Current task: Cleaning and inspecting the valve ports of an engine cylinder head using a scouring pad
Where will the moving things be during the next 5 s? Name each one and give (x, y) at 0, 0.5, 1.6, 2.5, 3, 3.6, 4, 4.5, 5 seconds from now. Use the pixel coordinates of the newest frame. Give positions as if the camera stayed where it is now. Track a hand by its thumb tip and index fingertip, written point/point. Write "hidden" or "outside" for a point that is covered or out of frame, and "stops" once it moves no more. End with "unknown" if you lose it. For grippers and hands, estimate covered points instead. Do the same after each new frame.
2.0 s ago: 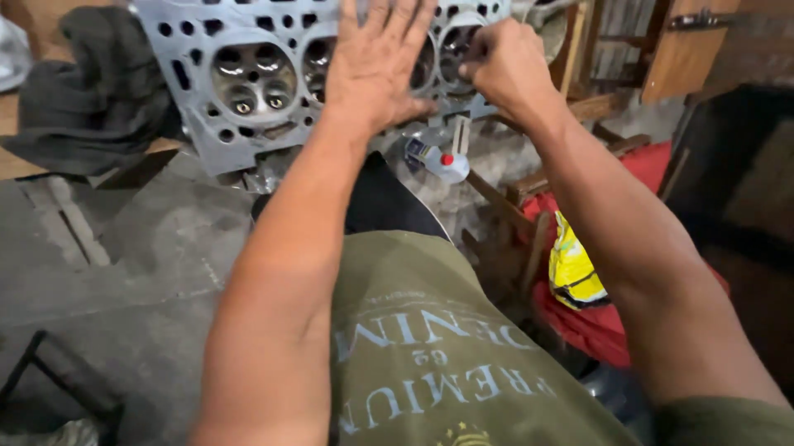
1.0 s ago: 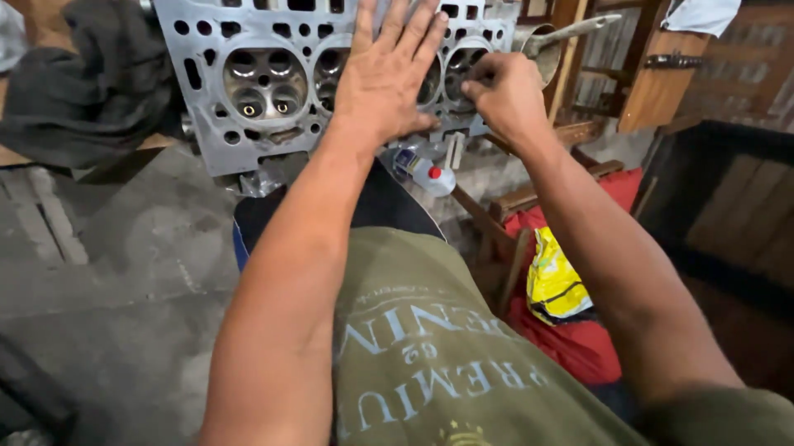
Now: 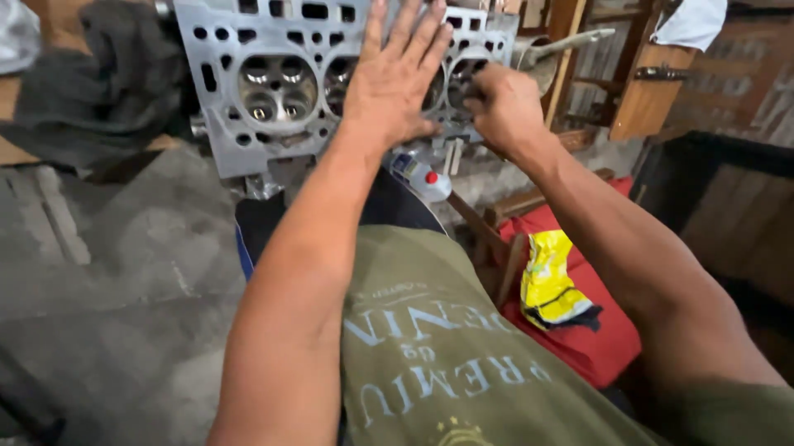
small dark scouring pad: (475, 90) (470, 89) (461, 94) (461, 91) (467, 93) (464, 89) (463, 80) (532, 119) (499, 152)
right hand: (472, 98)/(481, 91) (466, 95)/(477, 90) (475, 102)/(478, 93) (468, 97)/(473, 87) (466, 101)/(479, 98) (468, 98)/(475, 91) (466, 89)/(472, 85) (517, 125)/(523, 123) (504, 150)/(495, 146)

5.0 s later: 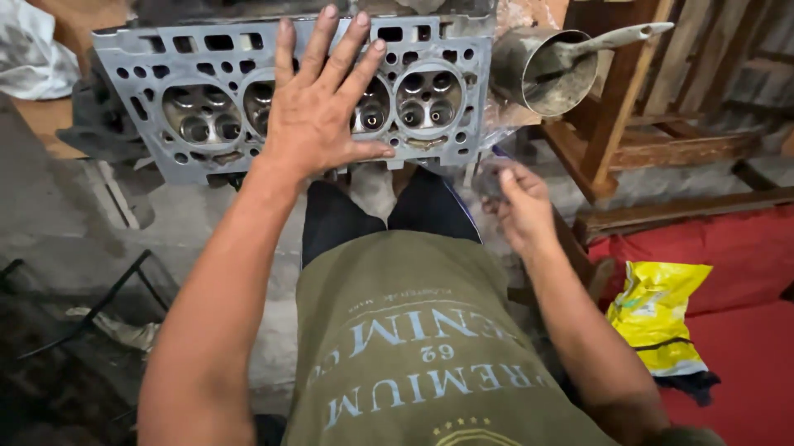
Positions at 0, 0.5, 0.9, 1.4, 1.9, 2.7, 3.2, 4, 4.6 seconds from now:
small dark scouring pad: (493, 177) (492, 131) (468, 138) (476, 119) (499, 43) (520, 46) (530, 17) (405, 93) (472, 143)
left hand: (389, 157)/(382, 41) (389, 159)/(382, 45) (383, 152)/(381, 38) (386, 158)/(383, 44) (391, 160)/(391, 49) (388, 154)/(383, 40) (389, 154)/(387, 39) (337, 143)/(308, 30) (339, 138)/(320, 36)
right hand: (497, 176)/(491, 168) (476, 122)/(484, 121) (464, 132)/(470, 133) (477, 99)/(484, 111) (490, 55)/(499, 61) (499, 53)/(505, 62) (509, 16)/(513, 27) (411, 80)/(419, 89) (453, 133)/(455, 128)

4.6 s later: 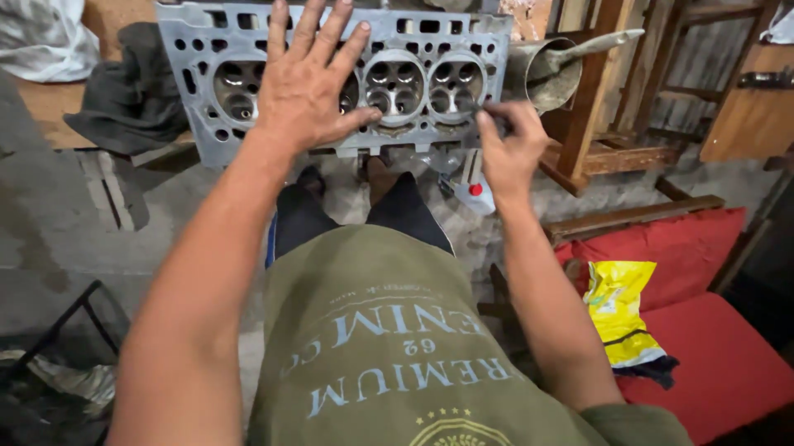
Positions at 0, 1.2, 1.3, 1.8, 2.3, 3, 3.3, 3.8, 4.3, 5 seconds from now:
small dark scouring pad: (499, 120) (448, 83) (443, 86) (522, 156) (521, 175) (500, 163) (458, 172) (473, 79) (488, 80) (489, 80)
left hand: (383, 115)/(369, 23) (376, 119)/(366, 24) (379, 119)/(368, 23) (382, 115)/(372, 29) (456, 158)/(476, 91) (484, 190)/(473, 140) (462, 182)/(465, 157) (460, 85)/(472, 78) (470, 79)/(479, 80) (480, 84)/(476, 90)
right hand: (482, 112)/(483, 108) (443, 85)/(447, 84) (440, 85)/(442, 84) (510, 148)/(516, 139) (511, 168)/(517, 161) (499, 170)/(506, 152) (466, 176)/(477, 161) (502, 105)/(515, 87) (507, 101)/(518, 81) (510, 101)/(523, 79)

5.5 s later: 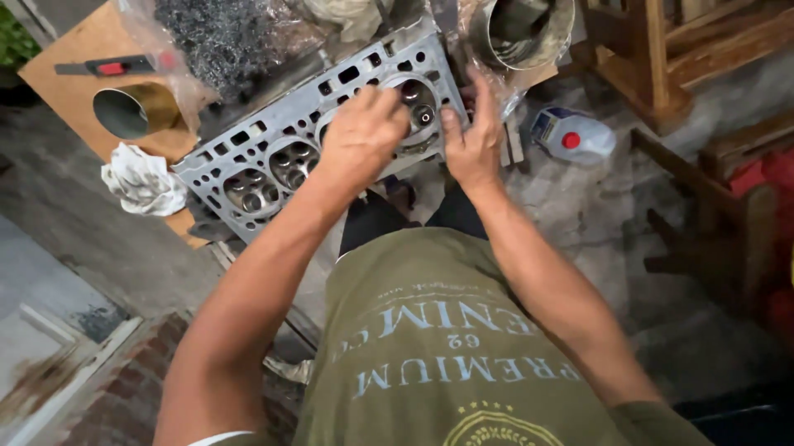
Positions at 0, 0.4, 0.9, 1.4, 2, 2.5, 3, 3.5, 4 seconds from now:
left hand: (392, 116)/(395, 116) (420, 107)/(424, 96) (416, 112)/(413, 116) (395, 123)/(392, 124) (417, 113)/(415, 117) (405, 118)/(402, 121) (416, 102)/(418, 107) (415, 110)/(413, 116) (419, 103)/(420, 106)

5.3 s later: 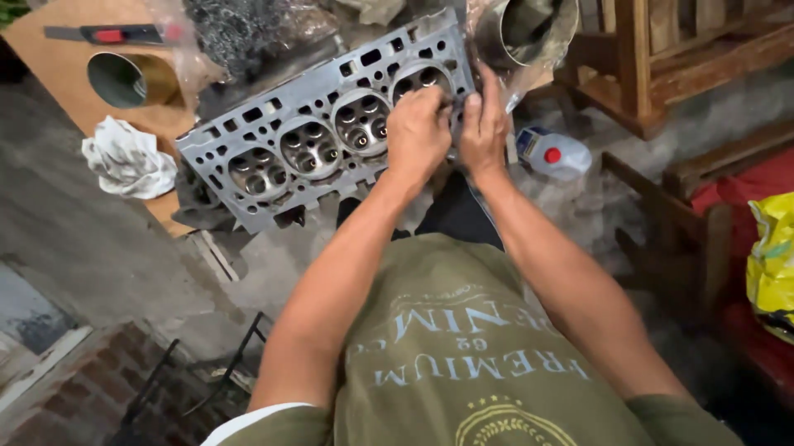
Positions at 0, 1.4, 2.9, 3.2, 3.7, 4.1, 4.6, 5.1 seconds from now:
small dark scouring pad: (445, 108) (380, 168) (442, 101) (404, 114) (421, 90) (413, 91) stops
left hand: (442, 108)/(438, 112) (398, 160)/(394, 153) (385, 151)/(348, 81) (381, 148)/(346, 84) (384, 147)/(351, 79) (381, 150)/(347, 82) (382, 149)/(348, 83) (386, 151)/(352, 87)
right hand: (475, 95)/(478, 64) (491, 117)/(500, 96) (425, 106)/(423, 97) (399, 115)/(396, 114) (402, 92)/(407, 94) (398, 100)/(404, 109) (408, 103)/(406, 100) (407, 103)/(405, 102)

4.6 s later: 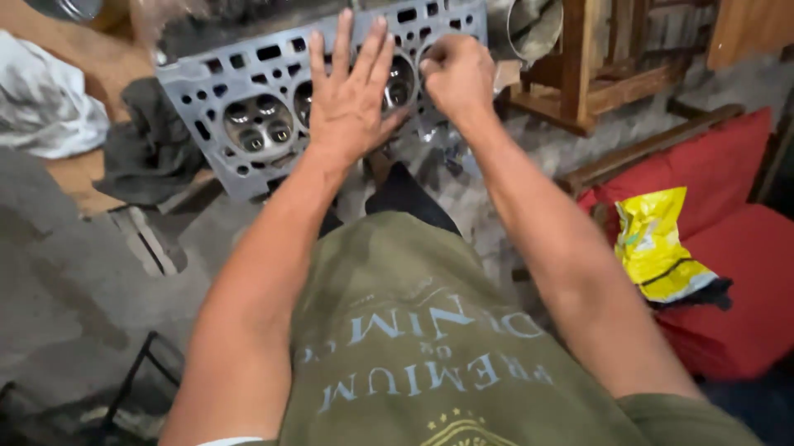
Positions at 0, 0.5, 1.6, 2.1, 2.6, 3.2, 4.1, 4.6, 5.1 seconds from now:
small dark scouring pad: (435, 58) (439, 60) (433, 62) (436, 58) (441, 54) (442, 67) (438, 76) (467, 56) (464, 51)
right hand: (431, 70)/(427, 67) (430, 70)/(427, 68) (426, 64)/(428, 61) (430, 62)/(424, 62) (429, 59)/(429, 57) (434, 71)/(433, 60) (436, 73)/(431, 69) (455, 47)/(457, 47) (458, 47)/(460, 50)

